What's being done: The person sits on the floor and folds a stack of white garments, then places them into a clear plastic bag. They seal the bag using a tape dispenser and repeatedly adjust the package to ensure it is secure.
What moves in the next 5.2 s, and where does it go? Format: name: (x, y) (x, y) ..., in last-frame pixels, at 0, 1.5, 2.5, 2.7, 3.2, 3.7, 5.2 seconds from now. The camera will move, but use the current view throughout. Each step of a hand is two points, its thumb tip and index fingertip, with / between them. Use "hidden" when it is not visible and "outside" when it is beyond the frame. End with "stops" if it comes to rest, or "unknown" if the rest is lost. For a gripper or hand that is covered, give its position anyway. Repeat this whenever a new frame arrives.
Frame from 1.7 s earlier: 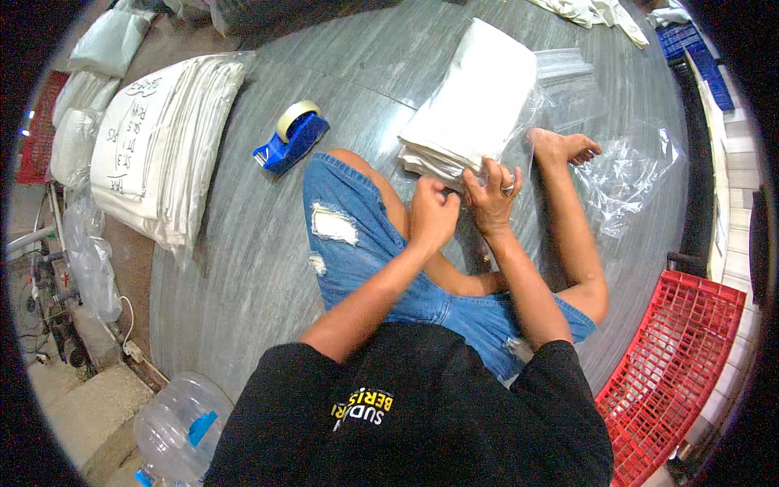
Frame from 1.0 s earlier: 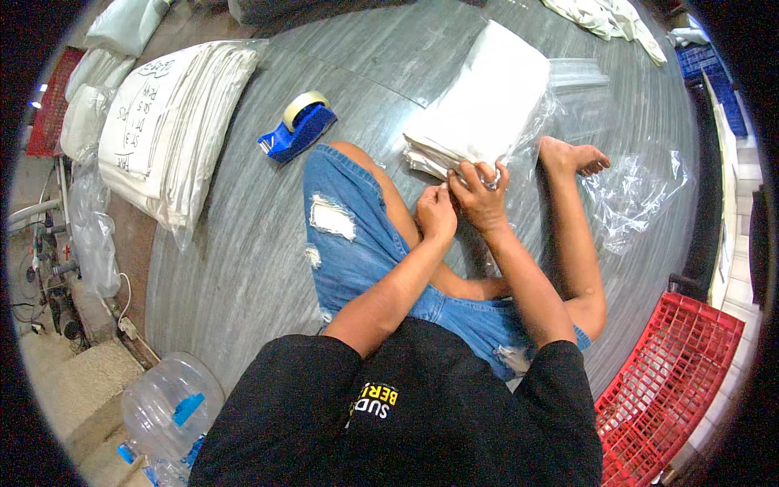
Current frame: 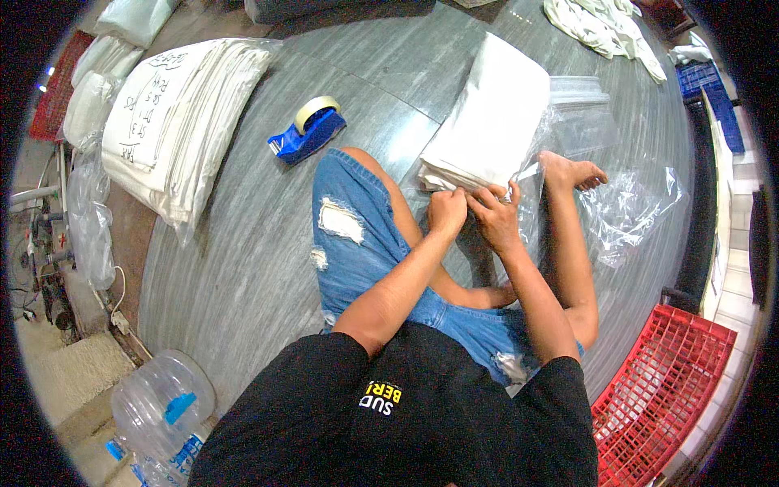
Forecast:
left hand: (460, 188)/(458, 202) (515, 170)/(518, 113) (441, 213)/(452, 192) (431, 193)/(442, 181) (458, 188)/(468, 183) (448, 194)/(456, 189) (434, 177)/(439, 170)
right hand: (476, 207)/(468, 196) (488, 207)/(483, 196) (483, 198)/(481, 194) (484, 199)/(482, 192) (483, 199)/(482, 194) (482, 198)/(480, 194) (490, 184)/(495, 181)

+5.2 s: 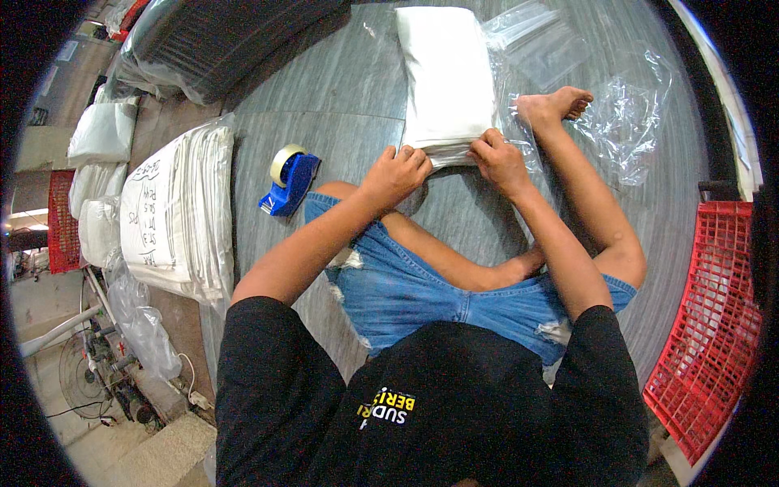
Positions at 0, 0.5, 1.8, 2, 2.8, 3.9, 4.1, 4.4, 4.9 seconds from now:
stack of white garments in clear plastic bag: (447, 83) (450, 83) (449, 77) (452, 75) (448, 73) (445, 69) (445, 67) (449, 62) (447, 58)
left hand: (417, 173)/(419, 164) (426, 175)/(432, 160) (415, 165)/(417, 157) (421, 162)/(423, 153) (433, 144)/(428, 136) (438, 131)/(436, 127) (434, 133)/(433, 128) (442, 129)/(442, 127) (459, 130)/(457, 111)
right hand: (476, 155)/(479, 150) (475, 155)/(479, 149) (466, 150)/(473, 145) (469, 151)/(476, 145) (487, 150)/(486, 144) (514, 135)/(509, 120) (519, 126)/(518, 122) (522, 112)/(532, 111) (321, 156)/(279, 123)

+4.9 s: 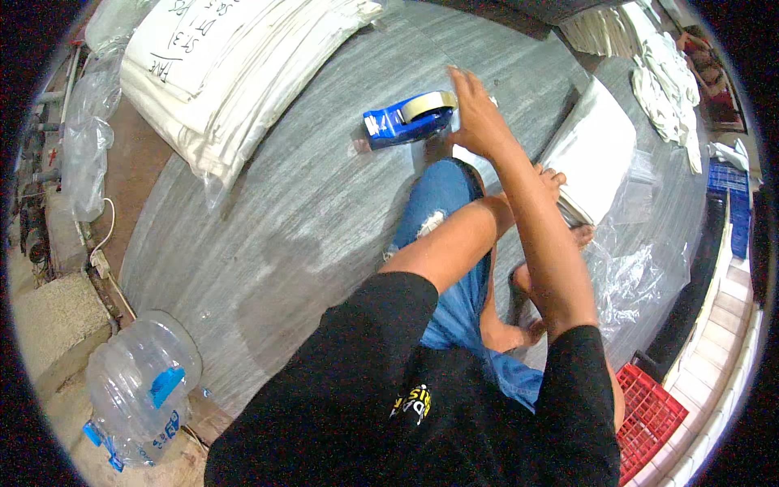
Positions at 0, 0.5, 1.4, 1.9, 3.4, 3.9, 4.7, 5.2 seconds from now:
blue tape dispenser: (409, 121) (422, 109) (422, 102) (421, 103) (426, 111) (429, 109) (424, 105) (418, 105)
right hand: (451, 127)/(454, 66) (443, 72)/(451, 40) (433, 126)/(449, 122) (432, 119)/(451, 121) (462, 121)/(457, 130) (485, 133)/(479, 137) (482, 136)/(475, 138) (472, 125)/(468, 130)

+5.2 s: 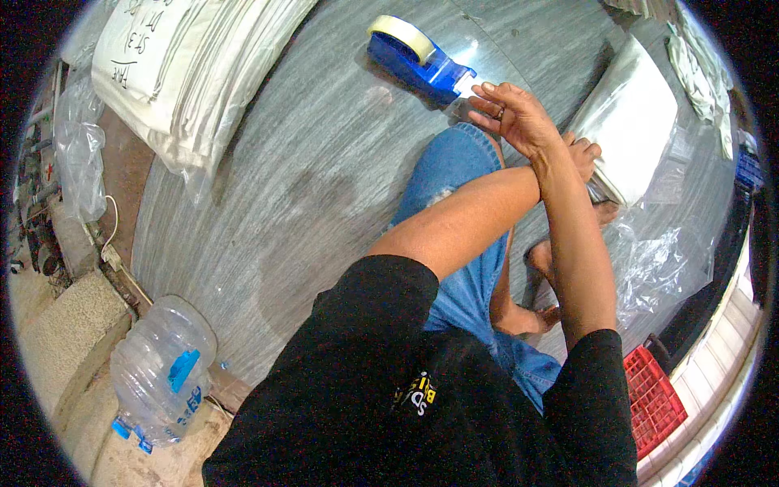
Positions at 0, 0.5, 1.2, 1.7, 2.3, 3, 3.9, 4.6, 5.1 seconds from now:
stack of white garments in clear plastic bag: (627, 119) (627, 121) (631, 127) (627, 129) (625, 137) (618, 145) (614, 152) (615, 141) (623, 144)
strip of clear tape: (477, 83) (483, 77) (474, 87) (605, 180) (594, 184) (596, 183) hidden hidden hidden
left hand: (582, 176)/(578, 168) (584, 182)/(583, 168) (585, 183)/(585, 167) (577, 166)/(578, 162) (575, 165)/(574, 160) (568, 165)/(572, 157) (556, 163)/(563, 161) (565, 159)/(567, 150) (573, 159)/(570, 152)
right hand: (489, 83)/(484, 88) (502, 85)/(505, 93) (479, 84)/(481, 92) (612, 188)/(623, 189) (587, 201)/(599, 197) (595, 202)/(612, 197) (590, 223)/(593, 216) (603, 200)/(615, 199) (614, 207)/(634, 210)

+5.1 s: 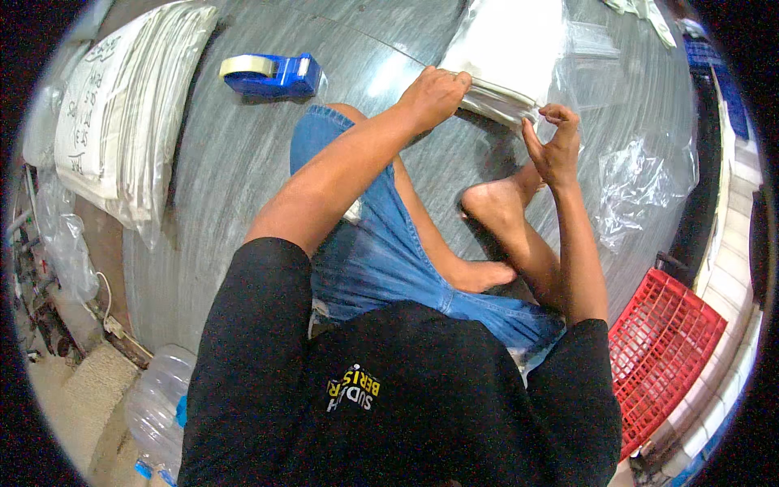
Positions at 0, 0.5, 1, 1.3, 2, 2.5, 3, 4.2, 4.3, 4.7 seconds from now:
stack of white garments in clear plastic bag: (508, 51) (508, 39) (504, 29) (501, 29) (503, 30) (498, 47) (503, 52) (500, 32) stops
left hand: (466, 91)/(460, 87) (467, 91)/(468, 87) (473, 91)/(472, 87) (474, 90)/(473, 87) (470, 90)/(470, 85) (460, 90)/(464, 86) (464, 82)/(453, 79) (275, 94)/(262, 92) (284, 109)/(269, 102) (327, 94)/(297, 76)
right hand: (527, 118)/(550, 110) (497, 115)/(504, 101) (502, 103)/(510, 88) (511, 95)/(522, 85) (511, 92)/(521, 34) (515, 51)/(529, 22) (502, 78)/(528, 36) (401, 122)/(412, 101) (357, 101)/(370, 76) (296, 68)/(310, 62)

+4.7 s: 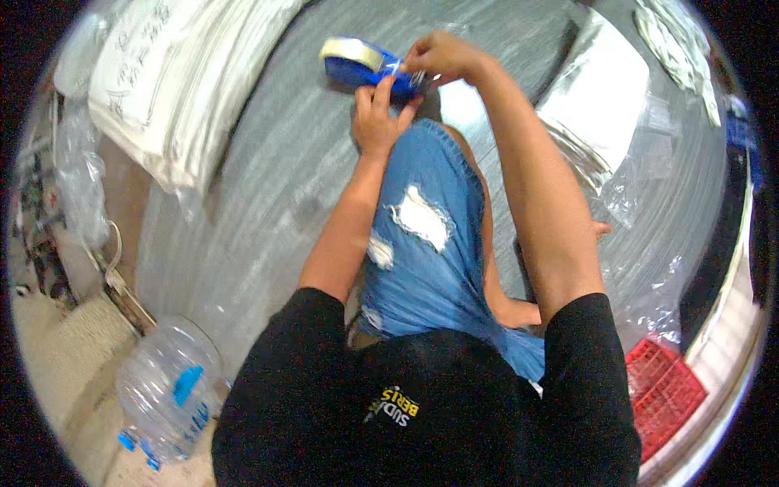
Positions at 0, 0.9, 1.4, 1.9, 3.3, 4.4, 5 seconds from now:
stack of white garments in clear plastic bag: (596, 100) (596, 100) (596, 100) (596, 100) (596, 100) (597, 121) (599, 111)
strip of clear tape: hidden (440, 79) (443, 87) (435, 99) (539, 145) (548, 128) (554, 121)
left hand: (419, 104)/(394, 77) (421, 98)/(400, 73) (420, 99)/(395, 75) (412, 98)/(387, 72) (547, 134)/(545, 129) (536, 137)/(541, 119) (534, 125)/(539, 116)
right hand: (398, 69)/(409, 67) (449, 83)/(455, 90) (459, 97)/(463, 104) (450, 106)/(453, 111) (533, 157)/(537, 156) (556, 136)/(559, 120) (571, 138)/(569, 131)

